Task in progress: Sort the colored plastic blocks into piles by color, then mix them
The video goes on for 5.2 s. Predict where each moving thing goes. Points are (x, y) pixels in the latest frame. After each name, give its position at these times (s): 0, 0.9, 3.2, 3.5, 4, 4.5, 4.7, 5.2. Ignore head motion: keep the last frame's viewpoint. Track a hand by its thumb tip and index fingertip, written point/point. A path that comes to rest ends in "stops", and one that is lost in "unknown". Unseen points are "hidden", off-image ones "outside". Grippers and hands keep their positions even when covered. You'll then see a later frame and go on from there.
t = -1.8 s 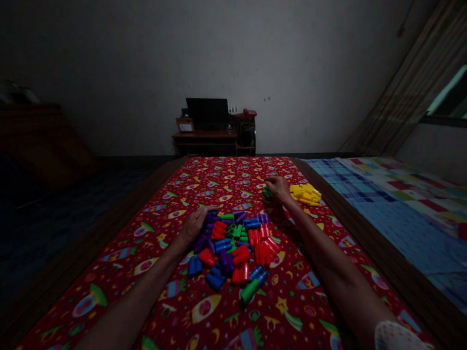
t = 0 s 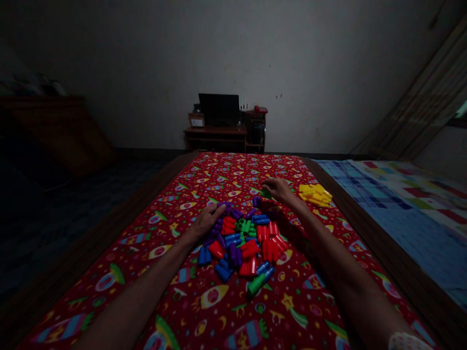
green plastic block: (244, 226) (244, 226) (287, 193) hidden hidden hidden hidden hidden
green plastic block: (252, 231) (252, 231) (252, 231) (252, 231) (254, 230) (268, 193) (285, 187) hidden
right hand: (263, 188)/(258, 188) (277, 184)/(277, 191) (289, 198)/(282, 189) (277, 202)/(270, 200) (260, 236)/(254, 228) (271, 197)/(267, 196) (287, 188)/(283, 186) (282, 187)/(277, 183)

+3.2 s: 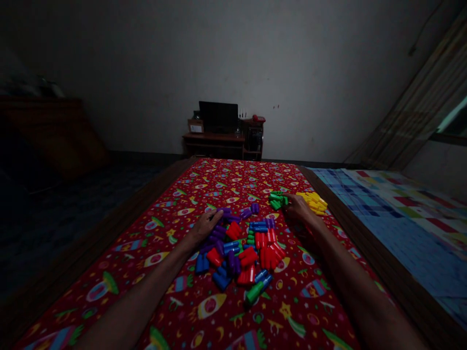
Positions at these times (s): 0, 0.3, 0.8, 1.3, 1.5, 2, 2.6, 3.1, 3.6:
green plastic block: (251, 238) (251, 238) (252, 237) (266, 200) (282, 194) hidden hidden hidden hidden
right hand: (286, 205)/(279, 196) (274, 209)/(268, 207) (258, 243)/(252, 235) (269, 204)/(265, 203) (284, 195)/(280, 193) (279, 194)/(274, 190) (230, 237)/(230, 228) (258, 208)/(255, 202) (282, 204)/(281, 196)

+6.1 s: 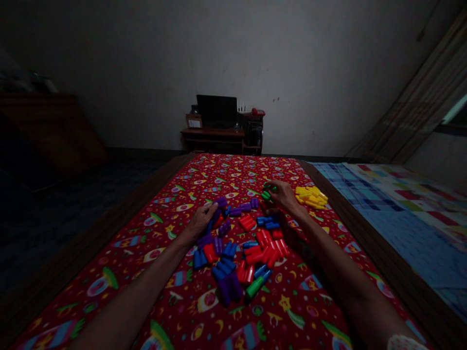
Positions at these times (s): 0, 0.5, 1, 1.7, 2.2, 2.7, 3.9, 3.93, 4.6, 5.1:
green plastic block: (255, 288) (255, 288) (257, 293) (254, 207) (261, 180) (276, 188) hidden hidden hidden hidden
purple plastic block: (254, 203) (254, 203) (254, 203) (254, 203) (254, 203) (254, 203) (247, 216) (247, 217) hidden hidden
blue plastic block: (268, 223) (268, 223) (268, 223) (268, 223) (268, 223) (268, 223) (251, 236) (250, 238) hidden hidden
red plastic block: (210, 253) (210, 253) (210, 253) (210, 253) (210, 253) (210, 253) (211, 265) (211, 267) (199, 261) (192, 257)
red plastic block: (254, 255) (254, 255) (254, 255) (254, 255) (254, 255) (254, 255) (243, 246) (242, 248) hidden hidden
red plastic block: (245, 272) (245, 272) (245, 272) (245, 272) (245, 272) (245, 272) (244, 278) (244, 283) hidden hidden
red plastic block: (247, 223) (247, 223) (247, 223) (247, 223) (247, 223) (247, 223) (239, 234) (238, 235) hidden hidden
red plastic block: (270, 256) (270, 256) (270, 256) (270, 256) (270, 256) (270, 256) (259, 270) (260, 272) (262, 247) (274, 245)
right hand: (268, 191)/(263, 190) (243, 271)/(240, 262) (261, 293)/(254, 291) (250, 211)/(253, 213) (258, 184)/(255, 190) (277, 188)/(276, 185) (261, 230)/(254, 217) (260, 228)/(253, 215) (266, 255)/(260, 237) (279, 247)/(276, 243)

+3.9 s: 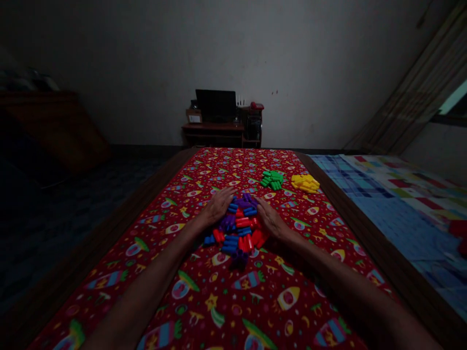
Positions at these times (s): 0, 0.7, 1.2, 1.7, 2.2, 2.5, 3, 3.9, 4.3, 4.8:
red plastic block: (219, 236) (210, 231) (203, 229) stops
red plastic block: (258, 239) (260, 221) (270, 221) (301, 203) (318, 202) (318, 202) (318, 202) hidden hidden hidden
red plastic block: hidden (250, 220) (255, 218) (255, 218) (255, 218) (255, 218) (254, 219) (293, 205) (308, 199) (308, 199)
left hand: (232, 197)/(237, 192) (247, 244)/(256, 237) (239, 235)/(248, 228) (238, 237)/(248, 229) (239, 237)/(247, 231) (239, 237)/(248, 231) (239, 237)/(248, 232) (238, 237)/(249, 232) (234, 232)/(239, 234) (235, 233)/(240, 233)
right hand: (258, 207)/(253, 198) (264, 229)/(259, 216) (275, 224)/(272, 221) (300, 208)/(299, 203) (275, 213)/(271, 210) (289, 209)/(284, 207) (264, 219)/(261, 211) (292, 200)/(286, 194) (239, 228)/(236, 219) (315, 203)/(314, 193)

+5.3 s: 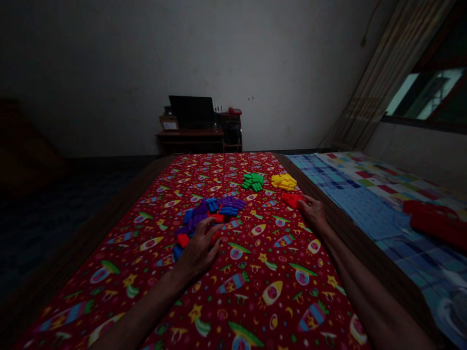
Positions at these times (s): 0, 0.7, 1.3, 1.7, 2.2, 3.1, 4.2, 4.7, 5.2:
left hand: (217, 238)/(224, 226) (217, 235)/(204, 209) (219, 223)/(223, 208) (226, 225)/(223, 207) (218, 221)/(222, 217) (199, 219)/(202, 218) (205, 221)/(208, 216) (215, 217)/(219, 213) (242, 244)/(233, 252)
right hand: (299, 200)/(298, 197) (220, 245)/(211, 240) (298, 195)/(296, 198) (259, 207)/(253, 204) (267, 209)/(266, 211) (225, 207)/(223, 207) (298, 201)/(295, 201) (285, 202)/(284, 205) (265, 209)/(266, 209)

